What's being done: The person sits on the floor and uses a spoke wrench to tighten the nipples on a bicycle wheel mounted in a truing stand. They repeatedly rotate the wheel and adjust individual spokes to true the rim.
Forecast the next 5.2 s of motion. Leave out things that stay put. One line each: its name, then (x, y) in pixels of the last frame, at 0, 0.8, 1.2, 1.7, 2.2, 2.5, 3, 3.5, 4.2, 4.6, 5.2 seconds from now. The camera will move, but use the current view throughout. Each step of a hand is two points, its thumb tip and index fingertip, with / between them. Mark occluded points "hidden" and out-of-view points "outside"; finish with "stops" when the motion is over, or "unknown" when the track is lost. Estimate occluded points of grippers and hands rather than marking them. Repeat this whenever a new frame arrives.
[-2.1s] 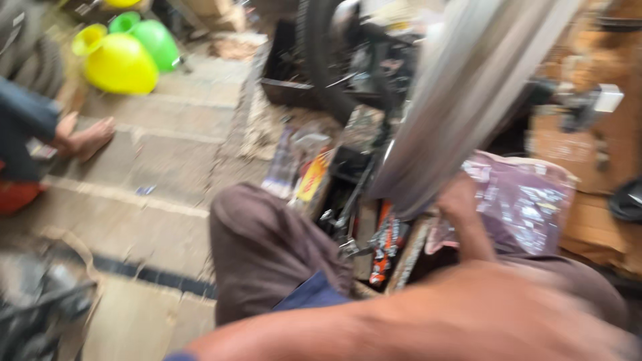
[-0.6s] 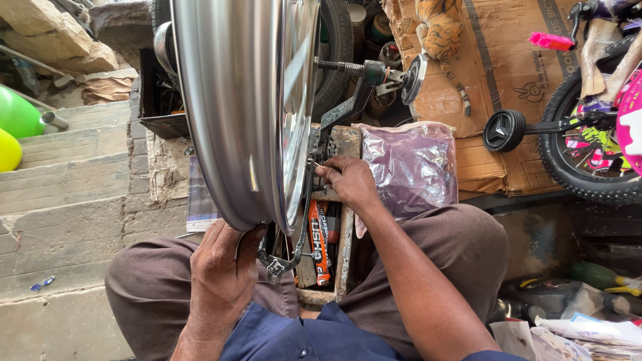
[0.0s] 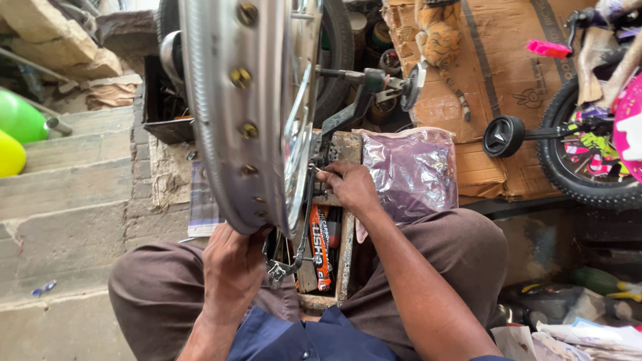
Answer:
chrome spoked wheel: (253, 75) (266, 71) (247, 59) (247, 63) (250, 69) (255, 64) (262, 63) (257, 63) (259, 69) (266, 68) (251, 69)
small metal spoke wrench: (317, 170) (322, 163) (325, 158) (310, 173) (307, 185) (296, 190) (314, 197) (299, 204) (328, 177) (291, 200) (333, 177)
left hand: (262, 225)/(264, 221) (211, 161)/(226, 144) (282, 156)/(293, 155) (276, 162)/(285, 158) (293, 189)/(286, 172) (280, 169)/(291, 167) (266, 173)/(270, 164) (265, 170)/(268, 164) (257, 172)/(267, 168) (253, 167)/(264, 166) (261, 171)/(266, 172)
right hand: (318, 176)/(322, 175) (322, 174)/(331, 178) (321, 166)/(324, 157) (303, 180)/(300, 171) (308, 184)/(301, 181) (309, 178)/(303, 177) (325, 187)/(313, 178) (306, 211)/(301, 208) (348, 162)/(338, 158) (297, 194)/(297, 184) (347, 163)/(340, 156)

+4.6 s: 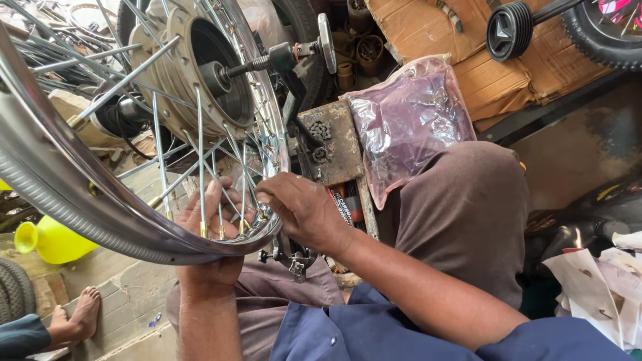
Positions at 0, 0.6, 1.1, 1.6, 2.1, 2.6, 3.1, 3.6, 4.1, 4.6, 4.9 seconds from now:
chrome spoked wheel: (176, 88) (171, 93) (172, 86) (172, 87) (124, 82) (215, 77) (226, 84) (217, 90) (207, 99) (199, 104) (199, 105)
small metal spoke wrench: (263, 206) (308, 161) (279, 198) (271, 197) (325, 140) (324, 142) (329, 148) stops
left hand: (211, 189)/(224, 182) (229, 186)/(238, 184) (247, 167)/(254, 162) (245, 165)/(255, 163) outside/(57, 142) (270, 239)/(260, 230) (269, 235)/(259, 226) (262, 233)/(259, 227) (251, 229)/(246, 217) stops
right hand: (265, 198)/(265, 186) (316, 143)/(309, 137) (290, 179)/(281, 175) (277, 174)/(266, 175) (329, 138)/(332, 128) (326, 137)/(330, 136) (324, 144)/(328, 142) (322, 146)/(326, 145) stops

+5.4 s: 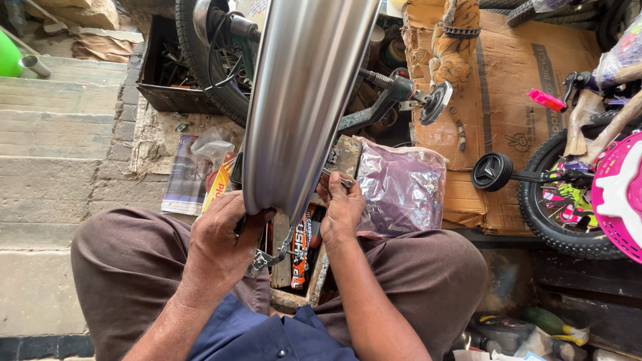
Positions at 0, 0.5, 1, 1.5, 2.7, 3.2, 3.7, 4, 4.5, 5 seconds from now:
chrome spoked wheel: (303, 80) (295, 77) (300, 84) (300, 86) (282, 67) (285, 61) (296, 57) (311, 57) (309, 58) (339, 62)
small metal spoke wrench: (337, 178) (333, 176) (333, 178) (334, 179) (313, 179) (294, 186) (318, 174) (298, 185) (299, 176) (305, 176)
left hand: (265, 212)/(267, 199) (264, 213)/(260, 202) (274, 216)/(238, 155) (259, 173)/(247, 152) (241, 212)/(244, 197) (244, 208)/(251, 195) (224, 194)/(222, 192) (228, 183)/(211, 187) (228, 180)/(217, 184) (252, 143)/(222, 143)
right hand: (335, 174)/(336, 175) (333, 175)/(338, 175) (333, 175)/(337, 175) (333, 175)/(336, 175) (321, 172)/(315, 167) (310, 176)/(300, 177) (347, 167)/(336, 160) (316, 183)/(312, 172) (319, 161)/(306, 151) (307, 171)/(304, 164)

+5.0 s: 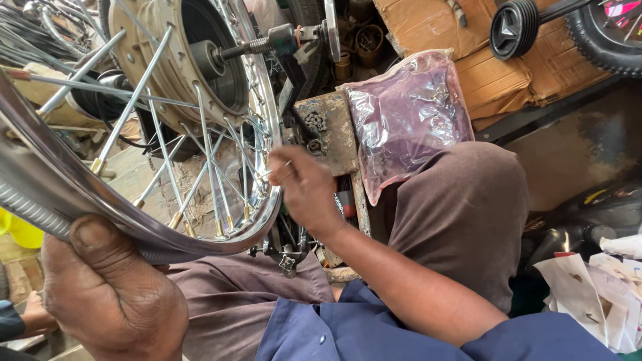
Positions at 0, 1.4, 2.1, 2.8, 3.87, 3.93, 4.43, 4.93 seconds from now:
chrome spoked wheel: (162, 72) (164, 75) (168, 75) (163, 82) hidden hidden (222, 88) (230, 87)
small metal spoke wrench: (276, 169) (270, 198) (278, 179) (266, 195) (319, 134) (319, 135) (324, 143) (329, 143)
left hand: (90, 228)/(117, 219) (204, 248)/(203, 232) (205, 250)/(206, 242) (209, 250)/(216, 231) unknown
right hand: (272, 165)/(271, 157) (276, 180)/(268, 176) (292, 163)/(279, 155) (272, 174)/(261, 174) (329, 129)/(330, 125) (329, 130)/(330, 128) (327, 141)/(330, 139) (325, 140)/(329, 141)

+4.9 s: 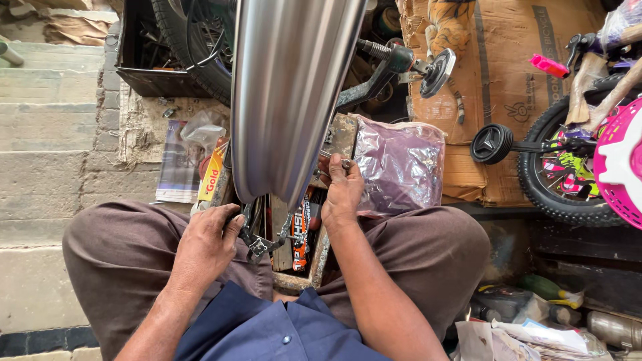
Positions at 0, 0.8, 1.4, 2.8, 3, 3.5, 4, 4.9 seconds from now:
chrome spoked wheel: (289, 65) (286, 63) (284, 66) (278, 68) (278, 68) (275, 67) (271, 69) (269, 69)
left hand: (241, 219)/(235, 206) (246, 210)/(238, 199) (268, 206)/(253, 182) (266, 206)/(253, 181) (264, 206)/(252, 182) (257, 204)/(250, 187) stops

